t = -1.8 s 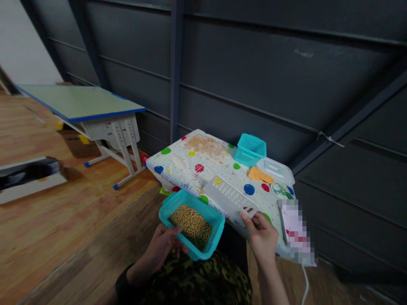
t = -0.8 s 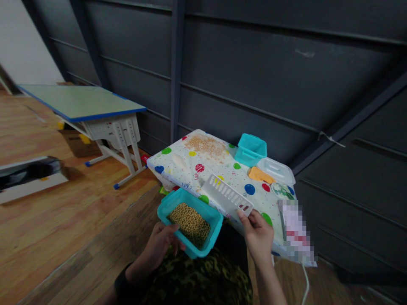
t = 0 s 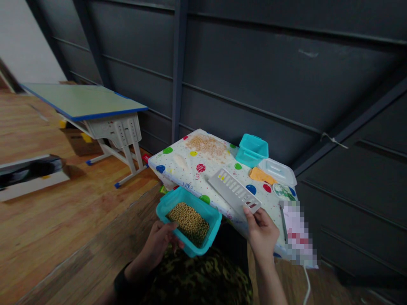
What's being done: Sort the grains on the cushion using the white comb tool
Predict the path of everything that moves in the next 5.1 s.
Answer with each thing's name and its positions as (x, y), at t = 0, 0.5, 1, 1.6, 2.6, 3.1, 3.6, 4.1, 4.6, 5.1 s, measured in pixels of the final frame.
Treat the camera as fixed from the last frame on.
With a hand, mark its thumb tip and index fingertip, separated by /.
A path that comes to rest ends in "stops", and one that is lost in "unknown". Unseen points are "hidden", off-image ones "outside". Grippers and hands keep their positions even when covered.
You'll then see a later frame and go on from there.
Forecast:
white slotted comb tool: (233, 191) (217, 184) (219, 152) (221, 150) (228, 152) (230, 153) (231, 154) (231, 156) (230, 155) (237, 169)
right hand: (246, 206)/(245, 206) (228, 191)/(229, 189) (227, 159)/(230, 157) (227, 155)/(230, 155) (234, 157)/(237, 156) (236, 157)/(239, 156) (239, 160)/(240, 159) (239, 162)/(240, 160) (237, 161)/(238, 160) (246, 176)/(247, 175)

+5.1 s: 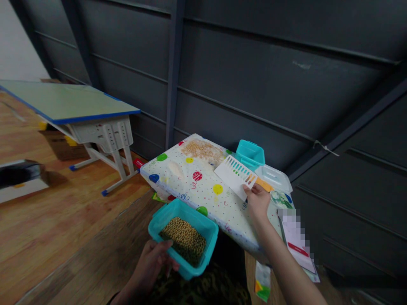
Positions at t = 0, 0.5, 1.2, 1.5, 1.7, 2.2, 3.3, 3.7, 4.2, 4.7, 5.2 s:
white slotted comb tool: (235, 177) (231, 164) (227, 164) (220, 162) (217, 160) (210, 162) (198, 166) (216, 172) (202, 168) (197, 163) (200, 180)
left hand: (173, 239)/(165, 265) (175, 239)/(171, 263) (174, 238)/(171, 261) (174, 239)/(168, 263) (173, 239)/(167, 262) (173, 239)/(166, 263) (173, 238)/(169, 261) (175, 239)/(172, 260) (173, 238)/(169, 260) (172, 238)/(167, 262) (174, 239)/(169, 258)
right hand: (244, 185)/(245, 183) (240, 173)/(241, 171) (235, 171)/(235, 169) (229, 169)/(229, 169) (226, 167)/(226, 166) (219, 169)/(220, 170) (208, 175)/(210, 179) (226, 183)/(226, 187) (206, 184)/(206, 186) (206, 174)/(209, 176) (212, 190)/(216, 187)

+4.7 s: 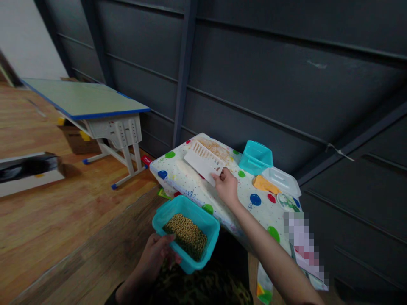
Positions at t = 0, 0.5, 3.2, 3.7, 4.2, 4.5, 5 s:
white slotted comb tool: (204, 162) (207, 179) (217, 158) (214, 158) (213, 159) (212, 162) (206, 157)
right hand: (212, 173)/(215, 175) (218, 189)/(222, 186) (227, 165)/(229, 166) (223, 165)/(224, 164) (222, 166)/(224, 164) (221, 169)/(222, 167) (218, 165)/(220, 165)

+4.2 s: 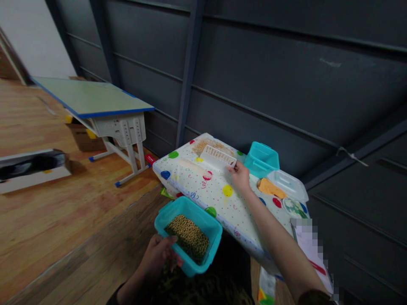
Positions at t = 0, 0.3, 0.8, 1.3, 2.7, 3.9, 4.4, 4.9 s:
white slotted comb tool: (218, 160) (216, 163) (210, 158) (215, 158) (216, 161) (209, 157) (207, 170) (196, 157)
right hand: (226, 167)/(228, 166) (225, 171)/(227, 168) (222, 166)/(224, 167) (225, 166)/(228, 168) (222, 172)/(222, 175) (218, 167)/(220, 167) (219, 174)/(219, 170) (207, 160)/(207, 156)

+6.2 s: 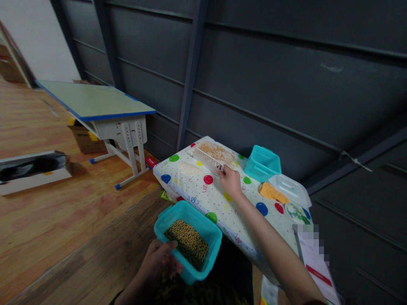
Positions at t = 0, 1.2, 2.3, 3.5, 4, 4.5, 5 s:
white slotted comb tool: (207, 162) (207, 162) (229, 164) (228, 165) (247, 161) (238, 163) (235, 163)
right hand: (220, 172)/(218, 175) (218, 171)/(217, 176) (235, 173)/(233, 171) (234, 173)/(234, 169) (251, 171)/(250, 169) (242, 176)/(241, 176) (241, 174)/(238, 176)

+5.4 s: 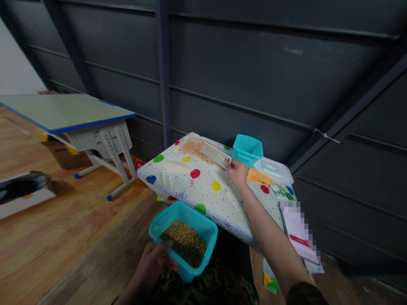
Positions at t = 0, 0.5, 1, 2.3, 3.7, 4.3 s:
white slotted comb tool: (216, 154) (212, 158) (204, 154) (212, 156) (211, 160) (208, 163)
right hand: (227, 164)/(225, 168) (224, 164)/(221, 162) (210, 162)/(211, 161) (221, 161)/(219, 160) (222, 164)/(221, 164) (220, 167)/(219, 168)

